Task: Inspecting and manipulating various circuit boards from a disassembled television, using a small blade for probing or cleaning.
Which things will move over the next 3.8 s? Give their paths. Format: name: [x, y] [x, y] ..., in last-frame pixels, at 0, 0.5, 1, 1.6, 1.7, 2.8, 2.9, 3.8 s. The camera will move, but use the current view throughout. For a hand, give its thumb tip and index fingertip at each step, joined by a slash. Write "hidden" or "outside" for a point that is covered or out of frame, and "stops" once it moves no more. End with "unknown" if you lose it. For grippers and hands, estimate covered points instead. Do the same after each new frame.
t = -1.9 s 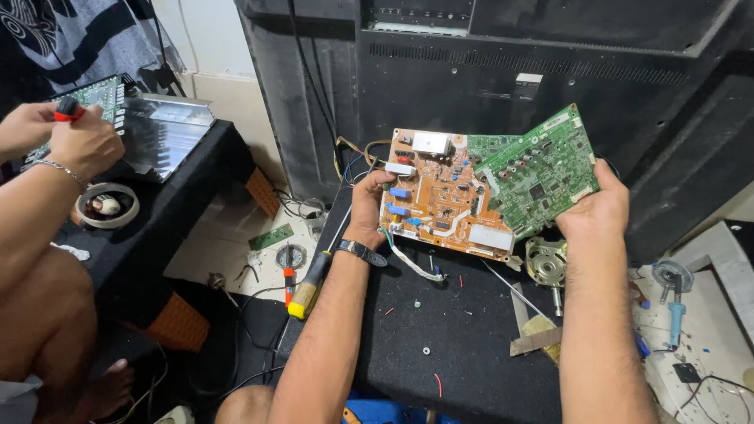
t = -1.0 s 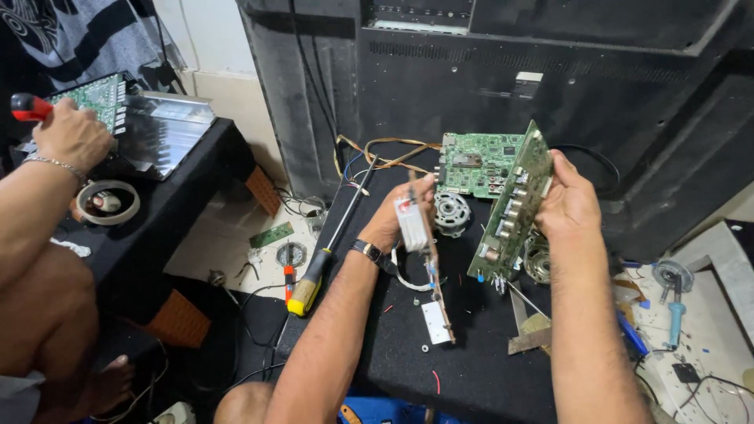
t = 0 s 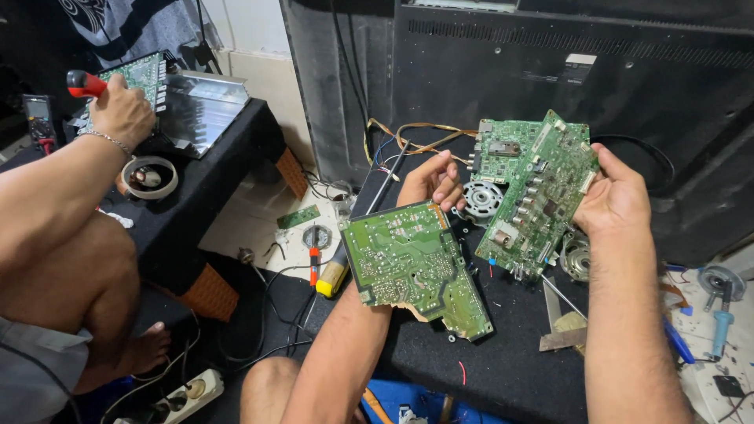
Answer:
orange power supply circuit board: [415, 267] [414, 266] [416, 268] [429, 258] stops
green main circuit board: [537, 197] [534, 195] [532, 197] [527, 191] [529, 186] [529, 186] [529, 184] [534, 188]
left hand: [443, 153]/[450, 174] [443, 154]/[453, 173] [443, 155]/[454, 174] [448, 161]/[454, 185] [447, 161]/[453, 184] [448, 164]/[454, 185] [447, 165]/[453, 185] [455, 166]/[460, 192]
right hand: [604, 153]/[596, 149] [603, 152]/[596, 150] [601, 152]/[594, 150] [612, 153]/[601, 148] [618, 154]/[608, 148] [602, 151]/[609, 138] [603, 150]/[608, 136] [472, 300]/[469, 275]

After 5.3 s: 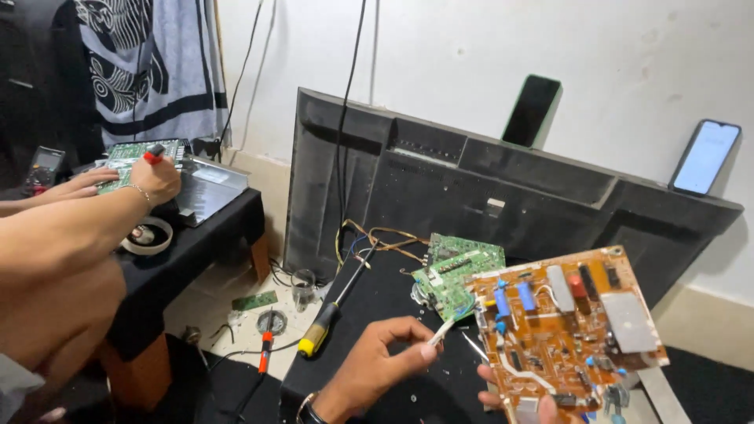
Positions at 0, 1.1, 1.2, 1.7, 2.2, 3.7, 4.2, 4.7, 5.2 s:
orange power supply circuit board: [565, 336] [446, 346] [444, 346] [444, 356] [441, 350] [437, 352] [431, 350] [431, 345] [433, 343]
left hand: [431, 352]/[437, 354] [399, 274]/[431, 301] [414, 290]/[443, 313] [421, 295]/[427, 319] [422, 295]/[432, 318] [414, 289]/[431, 314] [415, 288]/[427, 310] stops
right hand: [548, 392]/[541, 335] [458, 401]/[454, 407] [458, 399]/[453, 404] [485, 419]/[494, 392] outside/[533, 422] outside/[563, 420] unknown

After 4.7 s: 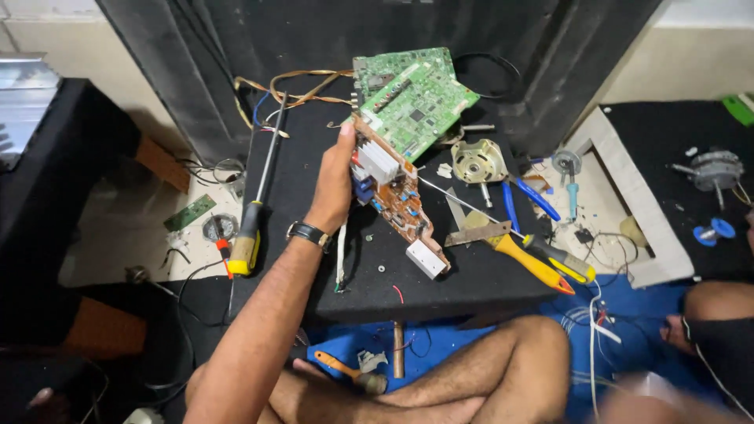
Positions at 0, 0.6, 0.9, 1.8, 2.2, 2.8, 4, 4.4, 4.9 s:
left hand: [346, 129]/[379, 148] [349, 135]/[382, 146] [351, 134]/[383, 145] [354, 135]/[388, 150] [354, 133]/[385, 160] [352, 129]/[381, 162] [355, 126]/[375, 165] [351, 125]/[364, 168] [353, 123]/[368, 164]
right hand: [610, 420]/[576, 400] [432, 265]/[448, 254] [438, 259]/[447, 255] [446, 258]/[450, 254] [442, 260]/[444, 255] [435, 261]/[440, 250] [500, 264]/[503, 250] [545, 255]/[550, 241] [551, 215]/[558, 213]

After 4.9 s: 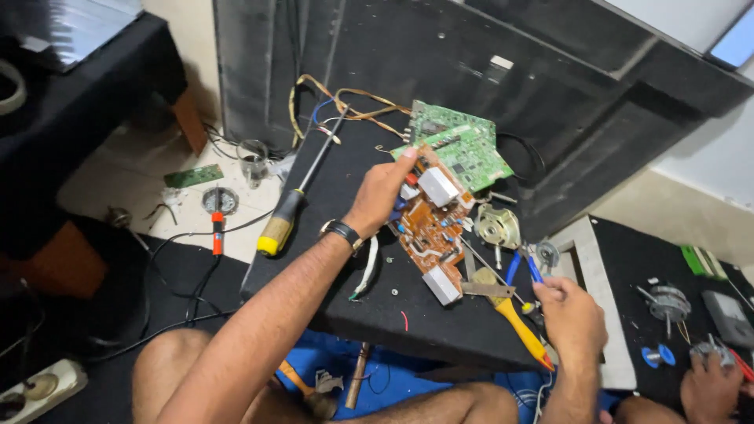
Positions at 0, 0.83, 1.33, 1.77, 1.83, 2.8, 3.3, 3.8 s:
orange power supply circuit board: [432, 221] [428, 218] [431, 219] [428, 219] [427, 219] [429, 217] [433, 201] [436, 214]
blue-handled cutting pliers: [525, 266] [603, 291] [485, 329] [464, 346] [467, 346] hidden hidden [406, 415]
right hand: [541, 287]/[545, 287] [625, 309]/[617, 286] [520, 351]/[494, 306] [485, 349]/[458, 329] [487, 351]/[460, 330] unknown

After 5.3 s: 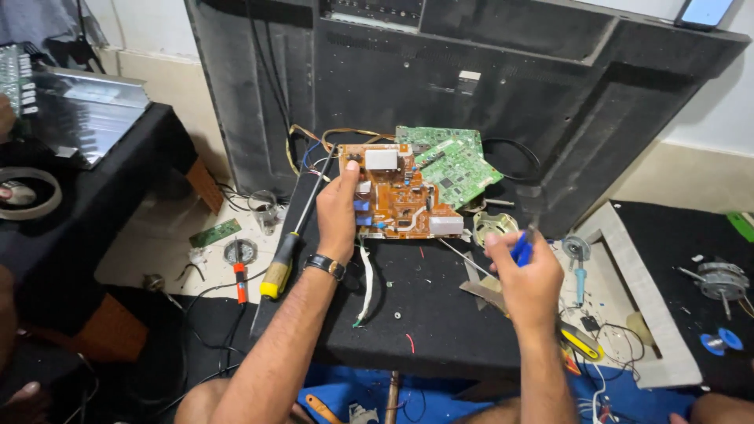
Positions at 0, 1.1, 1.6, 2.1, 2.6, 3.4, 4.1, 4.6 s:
orange power supply circuit board: [395, 194] [402, 195] [405, 197] [410, 201] [403, 197] [395, 195] stops
blue-handled cutting pliers: [524, 245] [480, 232] [479, 236] [479, 238] [481, 238] [479, 241] stops
left hand: [355, 164]/[363, 183] [373, 167]/[378, 190] [379, 173]/[380, 196] [389, 182]/[387, 197] [372, 175]/[374, 196] [360, 168]/[364, 193] stops
right hand: [485, 238]/[499, 245] [461, 235]/[486, 231] [458, 238]/[483, 236] [457, 239]/[482, 236] [458, 239]/[482, 235] [459, 237]/[473, 235] stops

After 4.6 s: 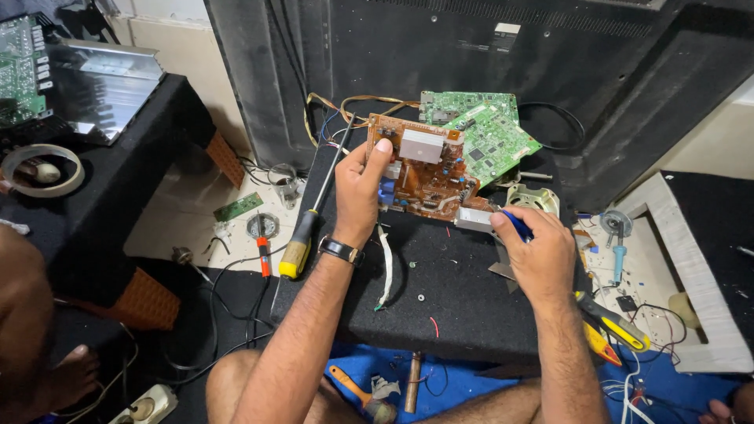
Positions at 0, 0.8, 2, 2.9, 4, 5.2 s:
orange power supply circuit board: [424, 173] [419, 175] [416, 193] [426, 195] [421, 209] [419, 207]
blue-handled cutting pliers: [514, 224] hidden [491, 246] [497, 281] hidden hidden
left hand: [387, 142]/[391, 168] [378, 141]/[381, 169] [365, 138]/[379, 153] [388, 144]/[393, 168] [389, 151]/[398, 177] [390, 142]/[391, 169]
right hand: [492, 215]/[503, 216] [508, 212]/[499, 226] [501, 231]/[479, 239] [489, 241]/[479, 241] [473, 257]/[464, 266] [466, 265]/[460, 253]

